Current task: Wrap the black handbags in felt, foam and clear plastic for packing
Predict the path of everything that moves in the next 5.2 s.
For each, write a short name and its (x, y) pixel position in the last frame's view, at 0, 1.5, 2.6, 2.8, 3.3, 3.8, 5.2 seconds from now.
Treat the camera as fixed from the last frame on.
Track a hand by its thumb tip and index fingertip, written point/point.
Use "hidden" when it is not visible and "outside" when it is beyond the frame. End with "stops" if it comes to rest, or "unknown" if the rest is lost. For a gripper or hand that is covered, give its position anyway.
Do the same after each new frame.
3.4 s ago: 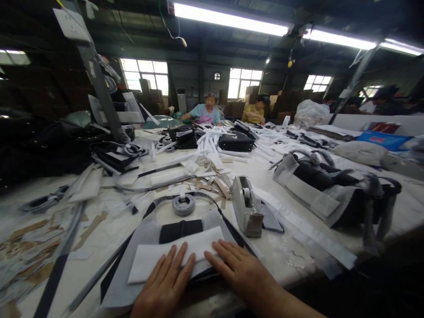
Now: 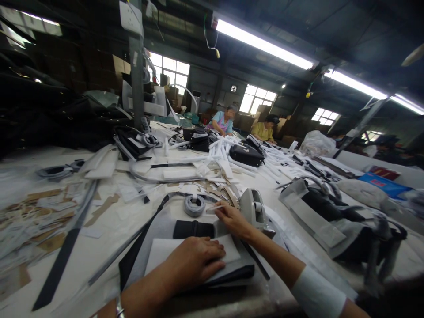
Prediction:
translucent wrapping strip: (219, 217) (230, 239) (231, 287) (233, 289) (233, 281) (230, 274) (235, 269)
right hand: (216, 212)/(213, 213) (230, 235)/(228, 238) (243, 298)/(227, 271) (241, 300)/(227, 274) outside outside (246, 276)/(235, 271)

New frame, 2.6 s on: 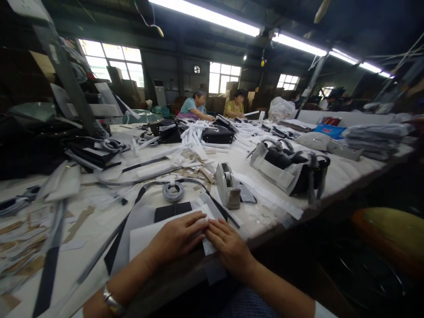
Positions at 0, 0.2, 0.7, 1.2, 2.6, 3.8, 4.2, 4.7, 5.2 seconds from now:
translucent wrapping strip: (208, 238) (209, 239) (209, 234) (207, 231) (208, 225) (203, 216) stops
left hand: (201, 236)/(209, 224) (201, 238)/(210, 223) (201, 250)/(210, 226) (194, 245)/(208, 224) (198, 238)/(207, 227) (192, 236)/(204, 236) (191, 239)/(205, 231) (198, 236)/(205, 227) (203, 245)/(207, 227)
right hand: (218, 242)/(201, 229) (217, 244)/(202, 230) (237, 268)/(221, 256) (225, 271)/(214, 268) (213, 226)/(206, 225) (208, 211)/(204, 217) (203, 218)/(203, 218) (203, 218)/(206, 218) (203, 211)/(206, 209)

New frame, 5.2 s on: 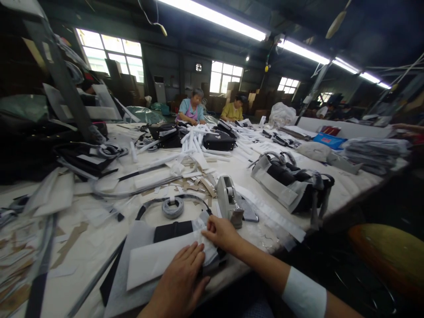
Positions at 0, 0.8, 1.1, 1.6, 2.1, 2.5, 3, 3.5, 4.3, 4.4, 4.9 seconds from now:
piece of clear tape: hidden hidden hidden (238, 210) (240, 217) (214, 241) (201, 242) (201, 240) (201, 238) (201, 239) (198, 231)
left hand: (205, 276)/(210, 255) (200, 275)/(208, 255) (200, 275)/(208, 254) (200, 275)/(208, 255) (200, 276)/(209, 256) (199, 278)/(209, 255) (205, 280)/(210, 256) (208, 279)/(210, 257) (196, 276)/(208, 253) stops
right hand: (204, 232)/(208, 230) (234, 197)/(233, 203) (237, 196)/(236, 203) (240, 210)/(243, 218) (239, 216)/(240, 222) (215, 241)/(216, 244) (201, 241)/(201, 239) unknown

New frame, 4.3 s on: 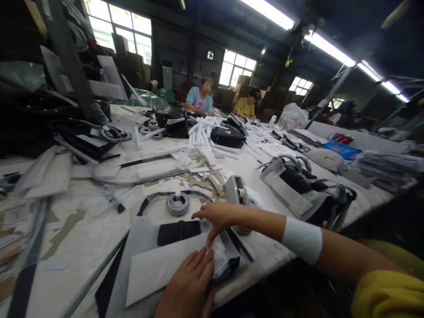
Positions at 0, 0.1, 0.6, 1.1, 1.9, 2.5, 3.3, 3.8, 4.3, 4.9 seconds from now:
translucent wrapping strip: (219, 256) (220, 255) (216, 250) (216, 247) (215, 244) (217, 246) (215, 236) (218, 246) (217, 260) (221, 261)
piece of clear tape: (208, 242) (208, 243) (205, 234) hidden hidden hidden hidden hidden hidden hidden
left hand: (203, 287)/(218, 263) (205, 285)/(218, 261) (206, 287)/(219, 265) (206, 290)/(219, 264) (205, 289)/(220, 264) (213, 269)/(210, 245) (212, 264)/(216, 261) (212, 266)/(217, 262) (211, 271)/(215, 272) (214, 267)/(211, 260)
right hand: (208, 239)/(192, 216) (211, 248)/(191, 219) (206, 233)/(193, 218) (211, 239)/(209, 232) (223, 234)/(218, 235) (226, 251)/(223, 253) (211, 214)/(208, 208) (226, 241)/(209, 241) (224, 275)/(212, 254) (231, 297)/(226, 255)

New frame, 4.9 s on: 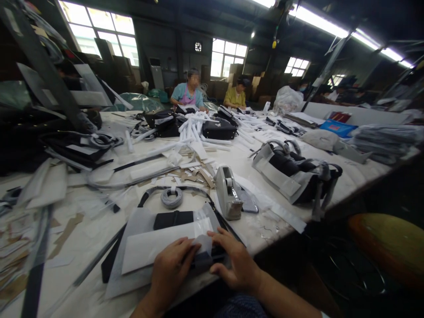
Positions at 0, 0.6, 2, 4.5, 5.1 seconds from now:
translucent wrapping strip: (203, 244) (204, 240) (204, 237) (203, 233) (203, 233)
left hand: (196, 249)/(196, 244) (196, 248)/(196, 247) (200, 256)/(202, 243) (203, 263)/(208, 246) (204, 264)/(208, 246)
right hand: (210, 272)/(208, 238) (215, 255)/(209, 252) (212, 240)/(211, 244) (230, 182)/(230, 187) (238, 203)/(237, 206)

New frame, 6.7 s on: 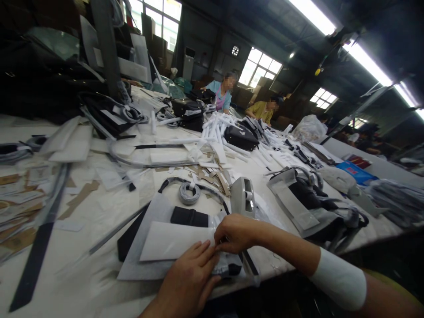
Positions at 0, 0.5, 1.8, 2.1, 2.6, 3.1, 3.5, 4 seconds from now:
black handbag in grey felt: (180, 241) (180, 241) (180, 241) (180, 241) (185, 244) (189, 236) (188, 238) (181, 246)
white foam pad: (184, 244) (184, 244) (184, 244) (184, 244) (186, 246) (192, 237) (192, 237) (188, 243)
translucent wrapping strip: (221, 257) (221, 258) (219, 245) (219, 246) (218, 244) (223, 237) (222, 233) (219, 231)
piece of clear tape: (216, 247) (212, 247) (214, 239) (213, 232) hidden hidden hidden hidden
left hand: (217, 278)/(224, 256) (215, 277)/(221, 257) (213, 274)/(222, 259) (213, 272)/(222, 258) (213, 277)/(225, 257) (160, 259)/(186, 247) (156, 262)/(183, 247) (153, 284)/(180, 263)
right hand: (221, 247)/(218, 250) (219, 249)/(218, 244) (215, 237)/(205, 205) (217, 241)/(203, 210) (212, 287)/(217, 248) (229, 266)/(222, 246) (223, 265)/(210, 252) (207, 277)/(192, 258)

